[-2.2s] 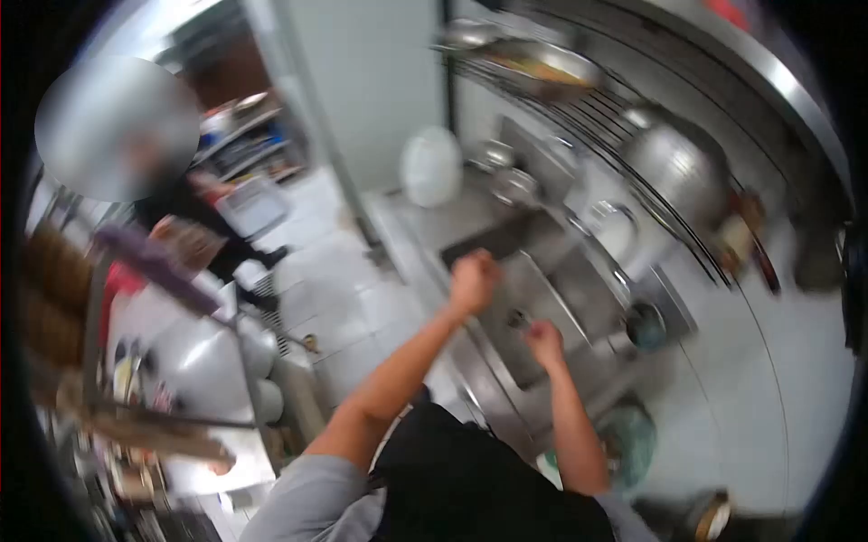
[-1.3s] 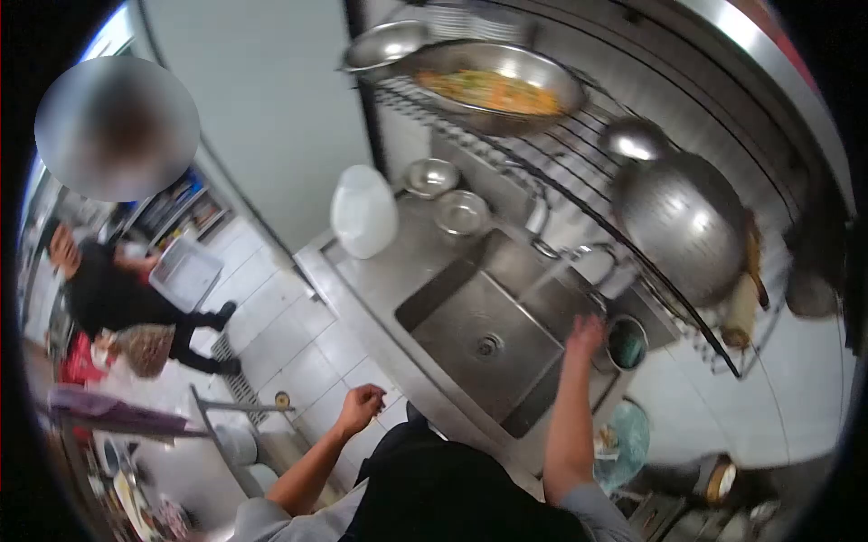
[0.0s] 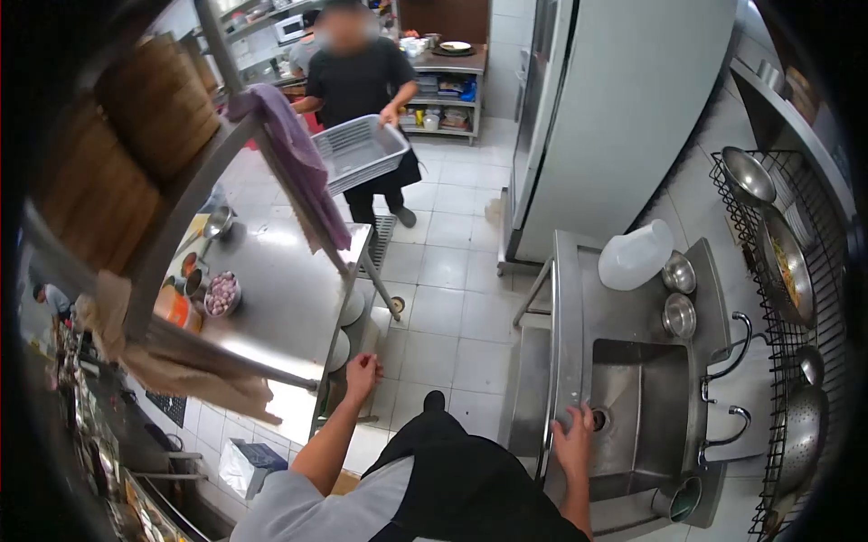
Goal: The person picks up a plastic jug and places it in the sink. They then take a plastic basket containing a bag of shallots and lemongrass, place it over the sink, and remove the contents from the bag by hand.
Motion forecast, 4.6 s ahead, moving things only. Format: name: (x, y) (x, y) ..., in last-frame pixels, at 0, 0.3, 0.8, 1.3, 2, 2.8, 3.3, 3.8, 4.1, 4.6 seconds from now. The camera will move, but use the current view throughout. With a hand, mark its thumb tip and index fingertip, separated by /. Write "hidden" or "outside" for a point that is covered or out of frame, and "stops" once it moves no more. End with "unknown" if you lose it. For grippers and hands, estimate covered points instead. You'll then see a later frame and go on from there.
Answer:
white plastic jug: (635, 256) (635, 256) (635, 256) (635, 256) (635, 256) (668, 269) (635, 443) (601, 467) (623, 453) (624, 443)
grey perforated plastic basket: (358, 153) (358, 153) (358, 153) (358, 153) (358, 153) (358, 153) (590, 213) (629, 274) (620, 296) (598, 300)
clear plastic bag of shallots: (338, 159) (338, 159) (338, 159) (338, 159) (338, 159) (338, 159) (569, 198) (640, 268) (644, 285) (645, 278)
bunch of shallots with dry stalks: hidden hidden hidden hidden hidden (466, 159) (557, 200) (631, 270) (634, 289) (646, 278)
left hand: (374, 355)/(377, 358) (387, 368)/(378, 374) (420, 381)/(422, 393) (264, 304)/(270, 303) (276, 244)/(289, 251) (486, 255)/(489, 257) (555, 242)/(564, 222) (608, 317)/(617, 312) (627, 343)/(631, 334) (678, 263)/(677, 264)
right hand: (553, 424)/(569, 413) (496, 397)/(506, 380) (527, 357)/(527, 357) (417, 340)/(414, 343) (638, 305)/(641, 304) (671, 264)/(672, 267) (642, 441)/(638, 444) (601, 471)/(601, 478) (636, 446)/(641, 450) (671, 280)/(678, 286)

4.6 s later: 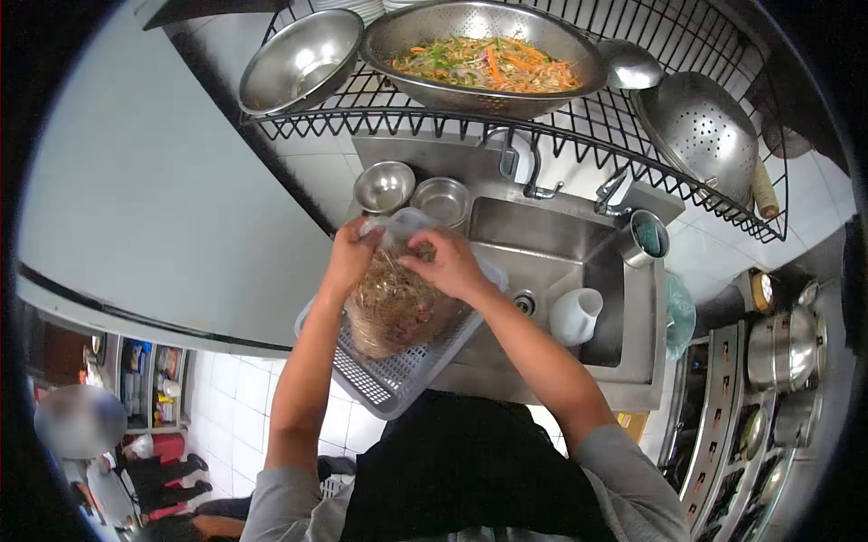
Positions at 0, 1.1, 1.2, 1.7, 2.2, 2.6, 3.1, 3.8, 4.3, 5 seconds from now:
clear plastic bag of shallots: (396, 298) (354, 302) (360, 306) (366, 311) (367, 318) (363, 320) (359, 330) (364, 310) (351, 311) (342, 320)
bunch of shallots with dry stalks: (397, 304) (366, 299) (373, 300) (373, 315) (373, 315) (373, 315) (373, 315) (373, 315) (345, 292) (343, 300)
left hand: (385, 231)/(384, 228) (403, 318)/(397, 289) (405, 311)/(400, 292) (343, 373)/(356, 357) (346, 306)/(345, 282) (363, 240)/(359, 236) (359, 247)/(367, 250) (287, 325)/(290, 322) (338, 353)/(333, 331) (329, 345)/(327, 322)
right hand: (409, 260)/(419, 248) (405, 254)/(417, 253) (409, 250)/(419, 249) (441, 231)/(448, 221) (412, 289)/(410, 278) (387, 241)/(384, 228) (386, 223)/(392, 214) (488, 247)/(492, 244) (408, 329)/(394, 297) (400, 329)/(394, 285)

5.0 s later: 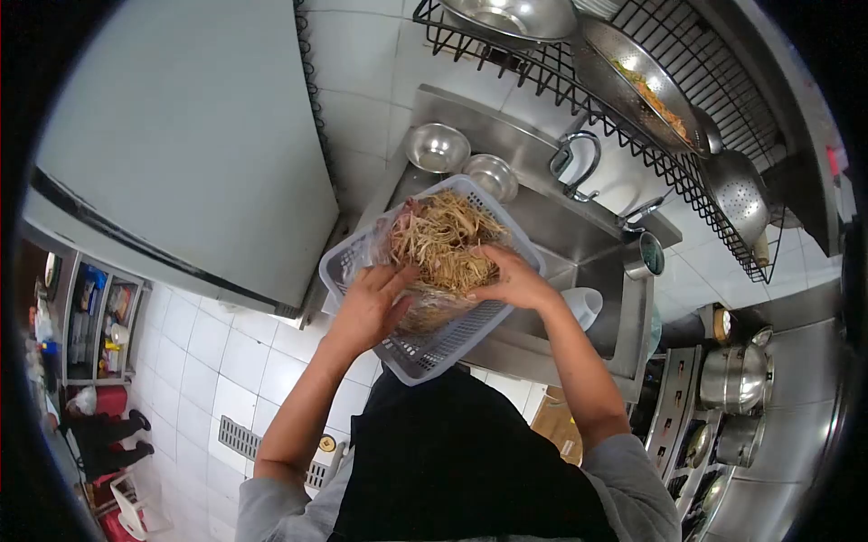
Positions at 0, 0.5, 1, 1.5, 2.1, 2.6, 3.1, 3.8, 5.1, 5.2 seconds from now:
clear plastic bag of shallots: (431, 274) (440, 266) (478, 281) (486, 291) (467, 281) (556, 309) (574, 307) stops
bunch of shallots with dry stalks: (442, 252) (453, 251) (494, 259) (533, 254) (601, 243) (562, 243) (556, 247) (533, 262) (509, 267) (499, 262)
left hand: (406, 300)/(414, 273) (444, 346)/(452, 321) (465, 344)/(465, 330) (507, 314)/(515, 293) (461, 257)/(452, 256) (552, 264)/(550, 235) (502, 263)/(512, 231) (506, 213)/(507, 214) (525, 239)/(523, 255) (514, 227)/(516, 245)
right hand: (476, 294)/(473, 249) (490, 268)/(480, 239) (514, 228)/(511, 203) (549, 234)/(545, 209) (599, 225)/(593, 200) (558, 227)/(559, 201) (554, 221)/(551, 203) (566, 251)/(563, 219) (522, 244)/(521, 244) (519, 250)/(519, 247)

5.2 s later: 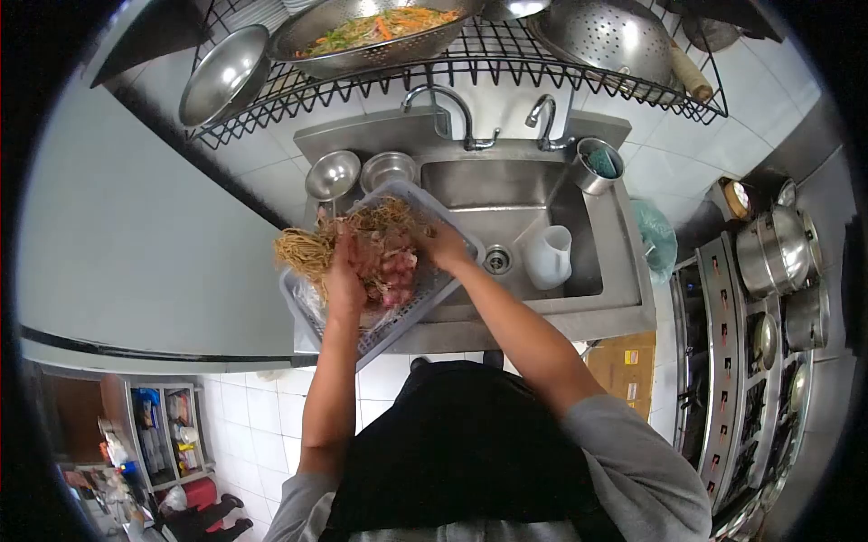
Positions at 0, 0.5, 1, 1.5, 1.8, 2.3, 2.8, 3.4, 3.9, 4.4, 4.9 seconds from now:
bunch of shallots with dry stalks: (357, 260) (386, 240) (379, 250) (352, 267) (362, 250) (362, 228) (370, 231) (374, 247) (368, 249) (364, 240) (359, 249)
left hand: (343, 227)/(354, 240) (387, 209)/(394, 227) (412, 258)/(411, 244) (357, 238)/(366, 241) (355, 219)/(363, 224) (355, 194)/(368, 213) (352, 196)/(365, 217) (384, 235)/(380, 233) (349, 212)/(368, 233) (378, 212)/(378, 229) (353, 219)/(371, 234)
right hand: (413, 232)/(422, 227) (420, 218)/(407, 218) (407, 220)/(417, 222) (416, 230)/(430, 224) (412, 224)/(407, 225) (405, 205)/(394, 211) (405, 220)/(407, 217) (394, 227)/(401, 223) (414, 217)/(415, 215) (399, 207)/(404, 208) (424, 200)/(433, 203)

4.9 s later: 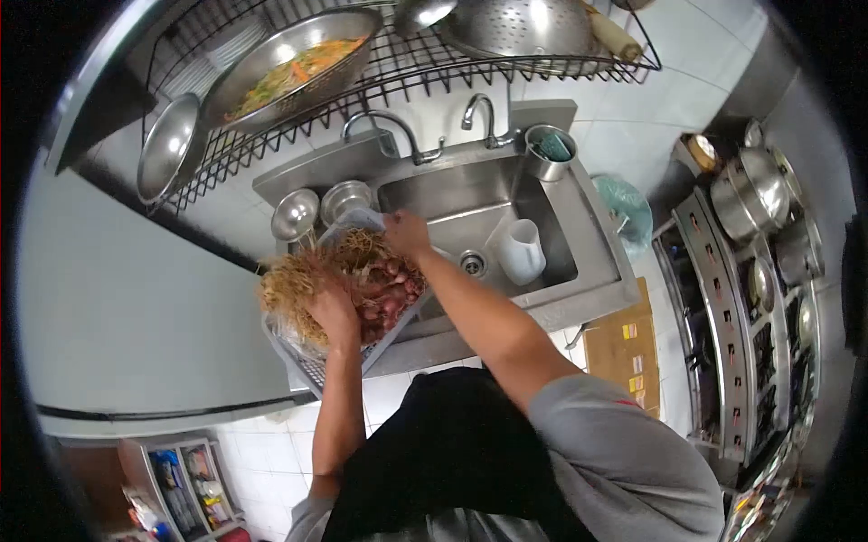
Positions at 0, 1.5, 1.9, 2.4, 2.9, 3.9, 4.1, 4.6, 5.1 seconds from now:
bunch of shallots with dry stalks: (317, 285) (307, 279) (317, 277) (299, 289) (313, 278) (335, 245) (333, 246) (324, 254) (324, 257)
left hand: (306, 258)/(326, 268) (295, 255)/(318, 270) (288, 250)/(314, 271) (290, 263)/(314, 283) (304, 249)/(321, 272) (329, 235)/(330, 232) (322, 232)/(335, 234) (322, 245)/(337, 259) (316, 247)/(324, 249)
right hand: (379, 223)/(390, 224) (370, 233)/(383, 233) (361, 241)/(349, 249) (372, 219)/(386, 226) (346, 259)/(347, 259) (375, 240)/(363, 245) (371, 238)/(365, 245) (373, 230)/(386, 226) (372, 244)/(369, 248)

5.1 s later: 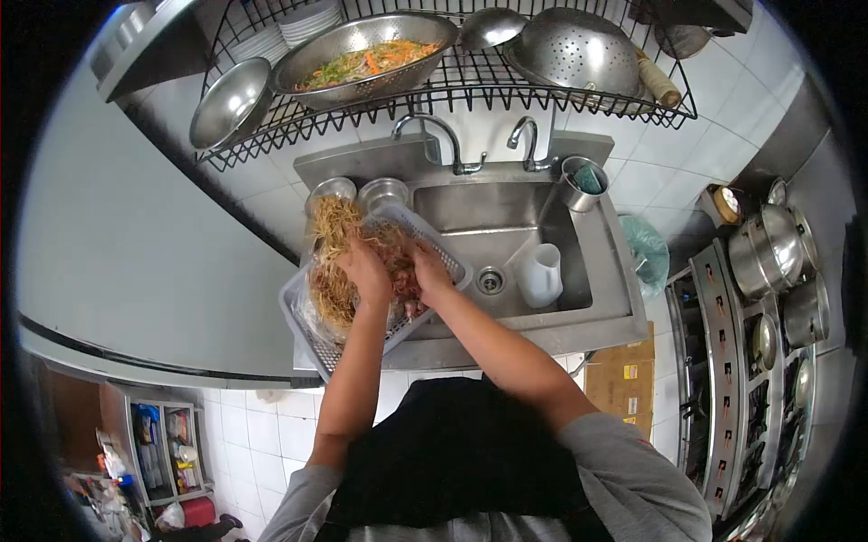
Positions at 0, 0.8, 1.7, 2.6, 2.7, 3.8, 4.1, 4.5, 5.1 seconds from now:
bunch of shallots with dry stalks: (358, 241) (356, 238) (340, 241) (340, 248) (343, 246) (329, 243) (316, 245) (330, 247) (323, 252)
left hand: (354, 229)/(360, 234) (345, 225)/(358, 230) (330, 224)/(346, 229) (313, 242)/(337, 239) (318, 238)/(344, 238) (290, 234)/(312, 234) (286, 229)/(305, 238) (299, 227)/(318, 231) (281, 235)/(302, 229)
right hand: (407, 238)/(402, 242) (398, 230)/(384, 239) (394, 236)/(393, 244) (388, 242)/(386, 251) (387, 241)/(390, 244) (362, 281)/(369, 273) (404, 277)/(406, 258) (372, 263)/(376, 258) (398, 278)/(403, 260)

